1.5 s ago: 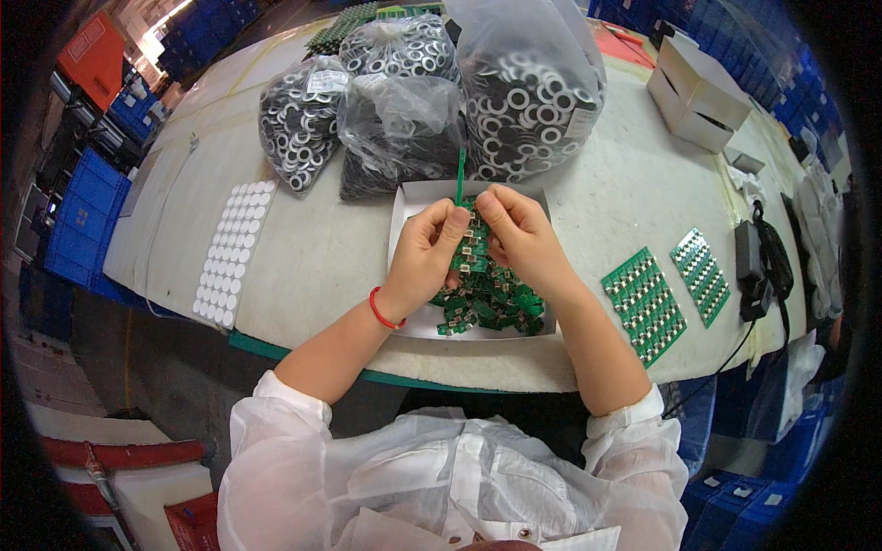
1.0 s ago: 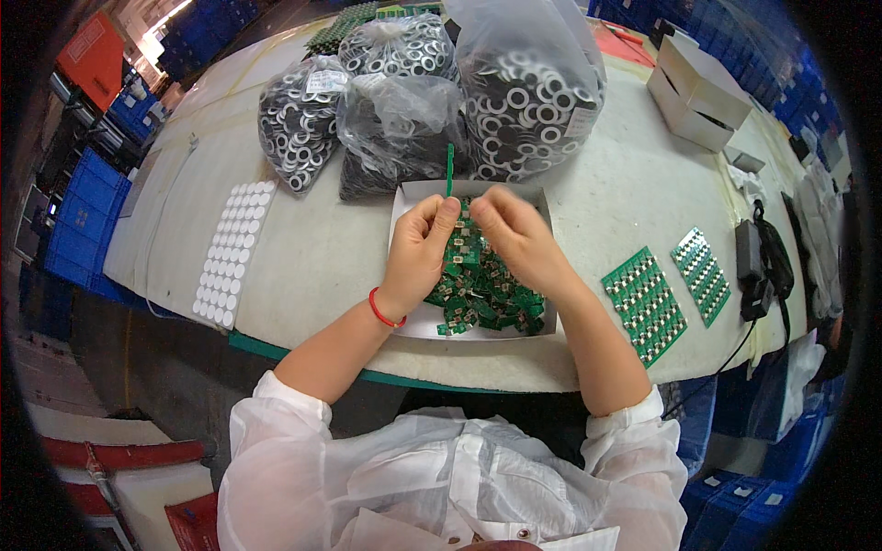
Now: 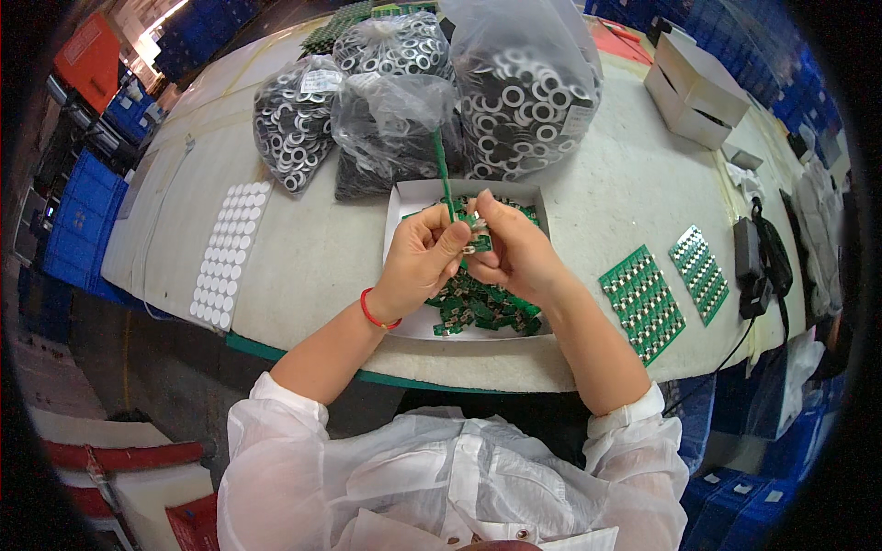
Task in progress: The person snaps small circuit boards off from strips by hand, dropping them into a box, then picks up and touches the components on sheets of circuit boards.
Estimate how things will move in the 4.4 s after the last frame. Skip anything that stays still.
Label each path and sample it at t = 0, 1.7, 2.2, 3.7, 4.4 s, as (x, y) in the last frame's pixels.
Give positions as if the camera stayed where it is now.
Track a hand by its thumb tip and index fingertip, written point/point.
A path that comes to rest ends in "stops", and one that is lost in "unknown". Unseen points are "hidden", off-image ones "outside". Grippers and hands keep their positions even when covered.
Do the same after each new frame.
narrow green circuit board strip: (445, 182) (685, 370) hidden hidden hidden
green circuit board sheet: (642, 304) (642, 304) (642, 304) (595, 321) (627, 387)
green circuit board sheet: (699, 274) (699, 274) (699, 274) (699, 274) (685, 255)
left hand: (459, 217)/(466, 236) (479, 258)/(480, 264) (509, 216)/(511, 234) (576, 304)/(560, 252) (611, 356)/(619, 347)
right hand: (487, 191)/(475, 231) (695, 366)/(681, 363) (664, 367)/(679, 359) (638, 330)/(637, 321) (690, 270)/(716, 265)

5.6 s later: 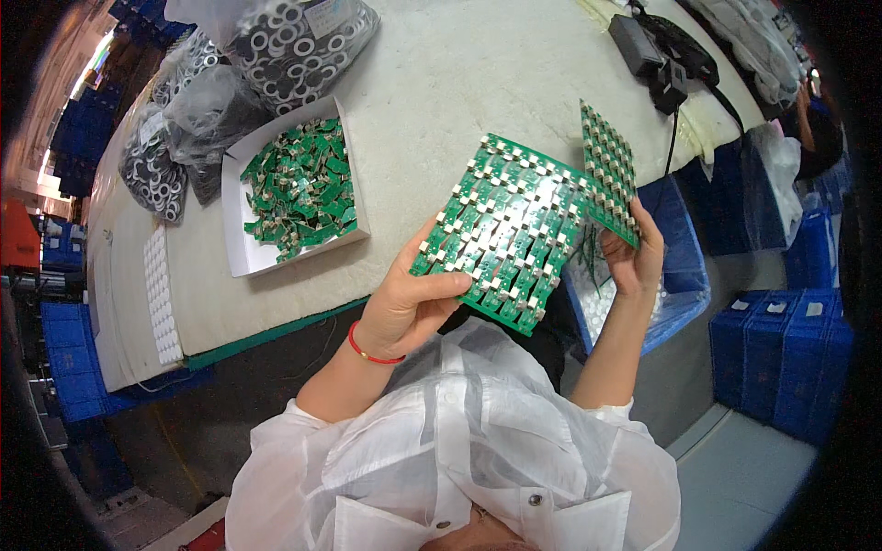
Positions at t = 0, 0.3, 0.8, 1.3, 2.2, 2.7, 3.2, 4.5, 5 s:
green circuit board sheet: (502, 231) (479, 206) (452, 199) (507, 237) (492, 249) (446, 220) (449, 235) (603, 311) (592, 333)
green circuit board sheet: (609, 172) (614, 191) (610, 195) (631, 207) (629, 200) (540, 244) (518, 299) (583, 123) (493, 165)
left hand: (470, 282)/(472, 209) (462, 274)/(437, 193) (443, 270)/(431, 215) (424, 259)/(490, 221) (475, 262)/(487, 232) (446, 230)/(464, 207) (433, 231)/(472, 225) (542, 263)/(571, 279) (561, 284)/(577, 305)
right hand: (633, 203)/(621, 189) (616, 234)/(620, 192) (630, 204)/(626, 178) (619, 229)/(644, 202) (650, 213)/(651, 188) (542, 336)/(552, 247) (573, 286)/(576, 285) (649, 150)/(623, 115) (568, 174)/(542, 145)

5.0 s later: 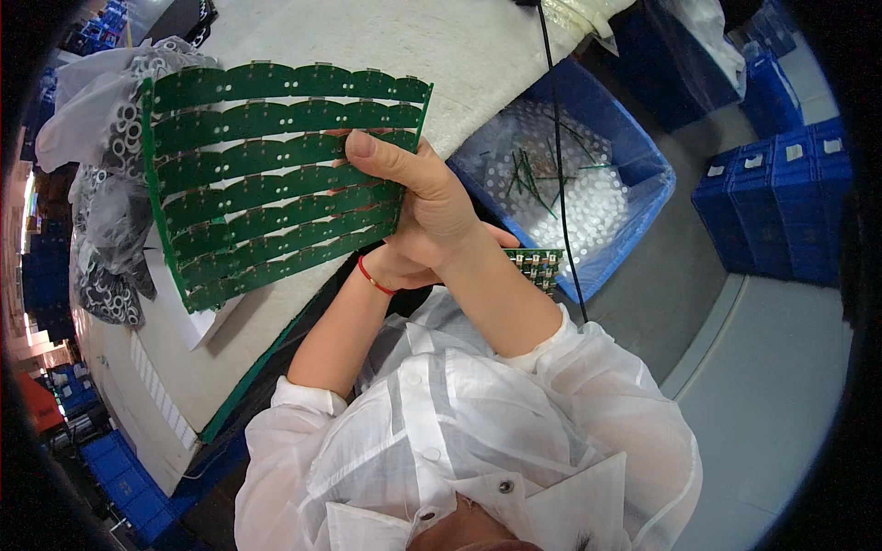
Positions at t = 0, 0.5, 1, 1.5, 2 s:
green circuit board sheet: (532, 270) (460, 290) (480, 244) (495, 274) (496, 280)
green circuit board sheet: (276, 172) (355, 140) (585, 145) (518, 253) (518, 257)
left hand: (466, 236)/(507, 245) (453, 269)/(482, 230) (470, 247)/(486, 224) (504, 246)/(505, 206) (508, 237)/(495, 202)
right hand: (361, 133)/(334, 116) (475, 113)/(409, 95) (651, 174)/(632, 139) (544, 287)/(541, 260) (528, 295)/(529, 270)

